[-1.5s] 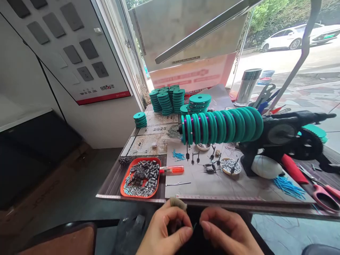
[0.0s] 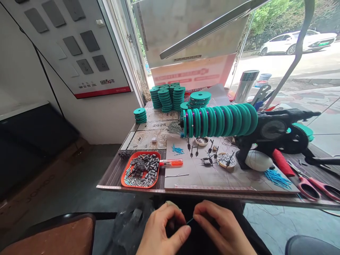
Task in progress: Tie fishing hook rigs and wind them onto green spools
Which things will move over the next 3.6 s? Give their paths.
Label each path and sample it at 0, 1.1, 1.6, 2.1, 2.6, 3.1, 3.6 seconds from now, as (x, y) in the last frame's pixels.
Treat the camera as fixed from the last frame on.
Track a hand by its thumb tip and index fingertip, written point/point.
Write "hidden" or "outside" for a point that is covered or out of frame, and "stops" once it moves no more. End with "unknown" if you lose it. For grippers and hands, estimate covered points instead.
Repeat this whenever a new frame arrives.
fishing line with small blue sleeve: (190, 221) hidden hidden hidden (182, 220) stops
right hand: (195, 217)/(195, 224) (183, 177)/(183, 183) unknown

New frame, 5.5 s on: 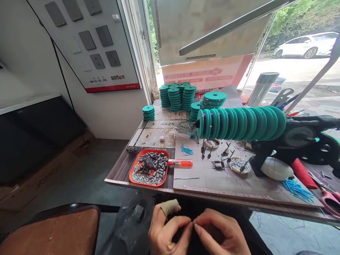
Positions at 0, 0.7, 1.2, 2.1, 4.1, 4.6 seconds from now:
left hand: (186, 221)/(188, 222) (183, 219)/(188, 220) (182, 220)/(189, 223) (181, 221)/(188, 228) (204, 227)/(187, 234) (195, 224)/(188, 230)
right hand: (195, 225)/(194, 234) (195, 227)/(194, 235) (195, 227)/(195, 236) (194, 228)/(192, 238) (193, 183)/(201, 197) (194, 206)/(197, 220)

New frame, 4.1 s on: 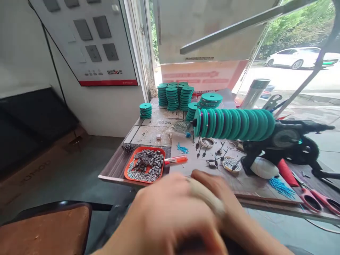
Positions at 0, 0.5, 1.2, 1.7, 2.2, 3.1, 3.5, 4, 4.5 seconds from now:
left hand: (198, 219)/(182, 227) (189, 219)/(181, 225) (180, 218)/(180, 221) (178, 217)/(180, 219) (177, 215)/(179, 219) (173, 217)/(178, 218) stops
right hand: (188, 179)/(195, 193) (188, 202)/(190, 215) (189, 215)/(190, 226) (187, 220)/(189, 230) stops

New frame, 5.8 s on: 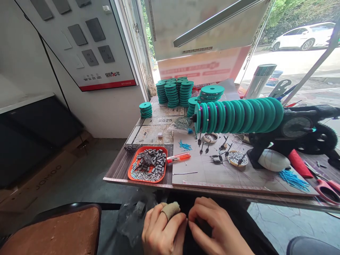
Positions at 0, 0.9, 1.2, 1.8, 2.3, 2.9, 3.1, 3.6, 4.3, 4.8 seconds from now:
left hand: (180, 216)/(184, 217) (180, 216)/(184, 217) (183, 216)/(186, 217) (178, 212)/(178, 212) (181, 220)/(182, 217) (185, 224)/(183, 222) (185, 223)/(184, 222) (187, 222)/(186, 222) (185, 223)/(184, 224) (187, 224)/(187, 225)
right hand: (193, 222)/(195, 231) (194, 221)/(195, 230) (193, 222)/(194, 230) (185, 229)/(185, 236) (185, 232)/(183, 233) (188, 223)/(189, 231) (189, 223)/(188, 230) (189, 223)/(189, 231) (189, 224)/(188, 231) (191, 225)/(190, 233)

